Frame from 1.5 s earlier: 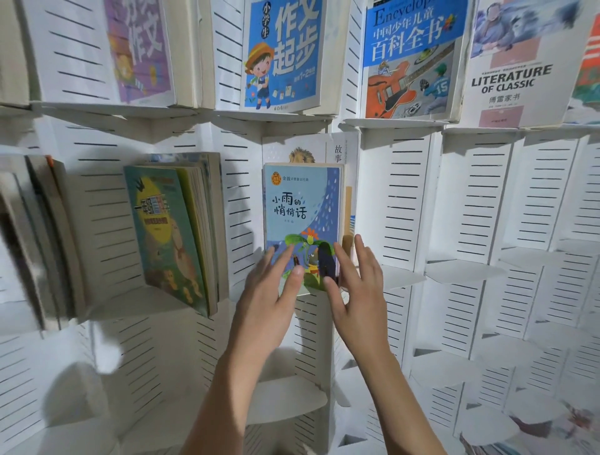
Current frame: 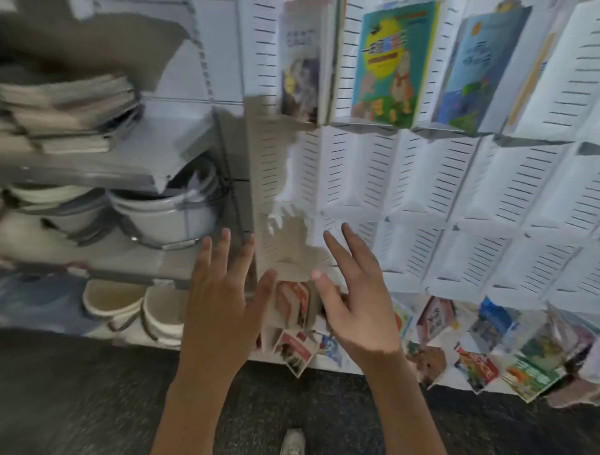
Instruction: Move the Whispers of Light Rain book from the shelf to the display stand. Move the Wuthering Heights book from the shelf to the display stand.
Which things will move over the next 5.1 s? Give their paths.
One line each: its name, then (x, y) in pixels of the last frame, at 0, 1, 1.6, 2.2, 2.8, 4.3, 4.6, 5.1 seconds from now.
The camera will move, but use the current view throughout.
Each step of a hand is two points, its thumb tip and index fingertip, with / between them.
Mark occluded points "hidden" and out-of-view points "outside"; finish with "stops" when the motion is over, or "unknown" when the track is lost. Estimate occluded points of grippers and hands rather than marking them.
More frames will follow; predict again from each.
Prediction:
left hand: (272, 267)/(252, 231) outside outside outside outside outside outside outside
right hand: (316, 269)/(324, 228) outside outside outside outside outside outside outside

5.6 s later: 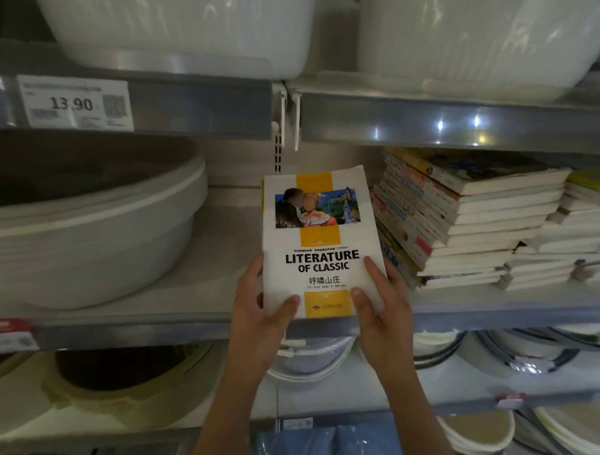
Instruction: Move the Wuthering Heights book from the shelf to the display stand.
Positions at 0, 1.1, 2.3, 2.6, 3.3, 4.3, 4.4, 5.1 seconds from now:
white and yellow Wuthering Heights book: (322, 244) outside outside outside outside outside outside outside

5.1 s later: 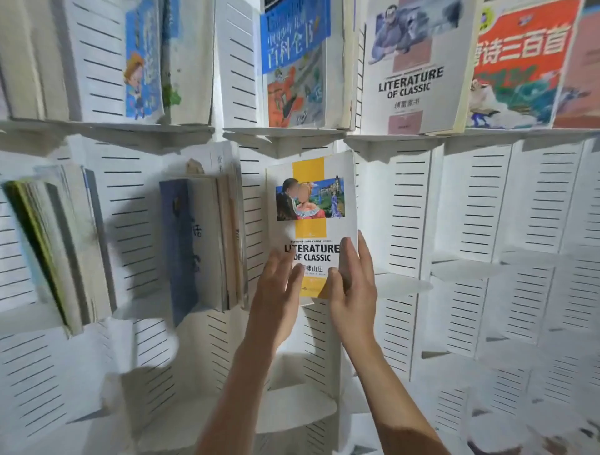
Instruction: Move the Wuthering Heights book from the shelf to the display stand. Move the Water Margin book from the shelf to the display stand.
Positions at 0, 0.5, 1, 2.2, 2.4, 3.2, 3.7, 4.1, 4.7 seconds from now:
white and yellow Wuthering Heights book: (311, 228) (311, 231) (310, 230) (297, 231) (297, 231) hidden hidden hidden hidden
left hand: (299, 263)/(292, 246) (306, 250)/(301, 229) (309, 246)/(302, 224) outside unknown
right hand: (336, 267)/(348, 237) (326, 271)/(339, 244) (337, 265)/(356, 233) outside unknown

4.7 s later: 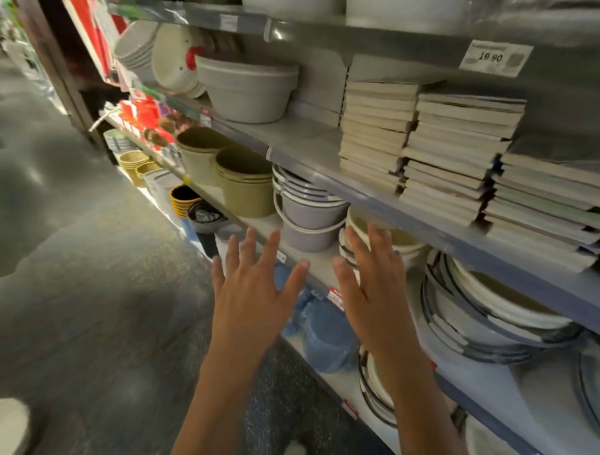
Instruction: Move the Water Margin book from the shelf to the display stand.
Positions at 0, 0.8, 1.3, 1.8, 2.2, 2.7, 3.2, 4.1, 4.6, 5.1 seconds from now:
orange Water Margin book: (384, 86) (384, 86) (384, 86) (383, 85) (380, 84) (362, 82) (352, 79) (321, 97) (297, 119) (291, 149)
left hand: (303, 262)/(277, 224) (320, 119)/(316, 110) (344, 103)/(345, 76) (365, 111)/(369, 85) (359, 109)/(363, 85) (342, 111)/(346, 85) (333, 76)/(336, 71) (305, 126)/(301, 92) (274, 146)/(283, 117) (260, 171)/(273, 138)
right hand: (338, 256)/(349, 226) (342, 122)/(363, 112) (357, 102)/(388, 85) (373, 113)/(399, 89) (372, 113)/(390, 90) (365, 120)/(371, 85) (340, 108)/(363, 89) (314, 116)/(347, 106) (287, 142)/(316, 129) (281, 185)/(314, 169)

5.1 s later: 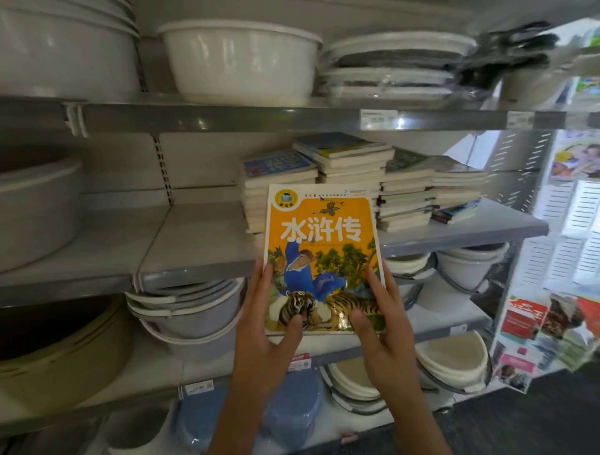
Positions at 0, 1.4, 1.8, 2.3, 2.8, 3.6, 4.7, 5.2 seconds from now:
orange Water Margin book: (322, 260) outside outside outside outside outside outside outside
left hand: (299, 311)/(269, 262) outside outside outside outside outside outside outside
right hand: (356, 305)/(367, 264) outside outside outside outside outside outside outside

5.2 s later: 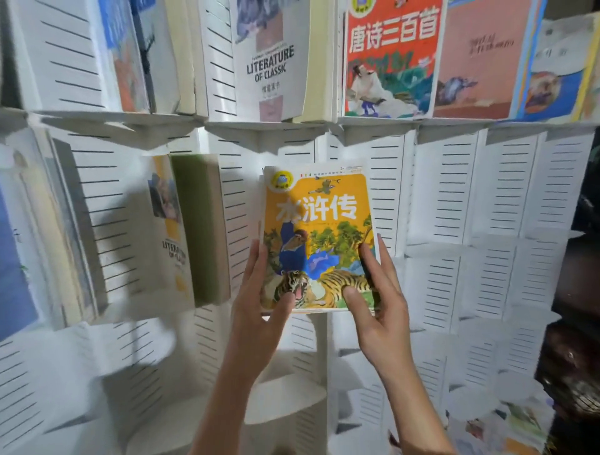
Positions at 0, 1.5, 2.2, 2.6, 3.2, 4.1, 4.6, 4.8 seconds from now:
orange Water Margin book: (317, 239) (291, 223) (289, 222) (288, 233) (288, 233) hidden hidden hidden
left hand: (289, 289)/(261, 242) (302, 253)/(290, 223) (301, 271)/(294, 248) (290, 336)/(272, 292) outside unknown
right hand: (348, 283)/(363, 243) (316, 254)/(333, 221) (319, 280)/(335, 248) (344, 333)/(345, 295) outside unknown

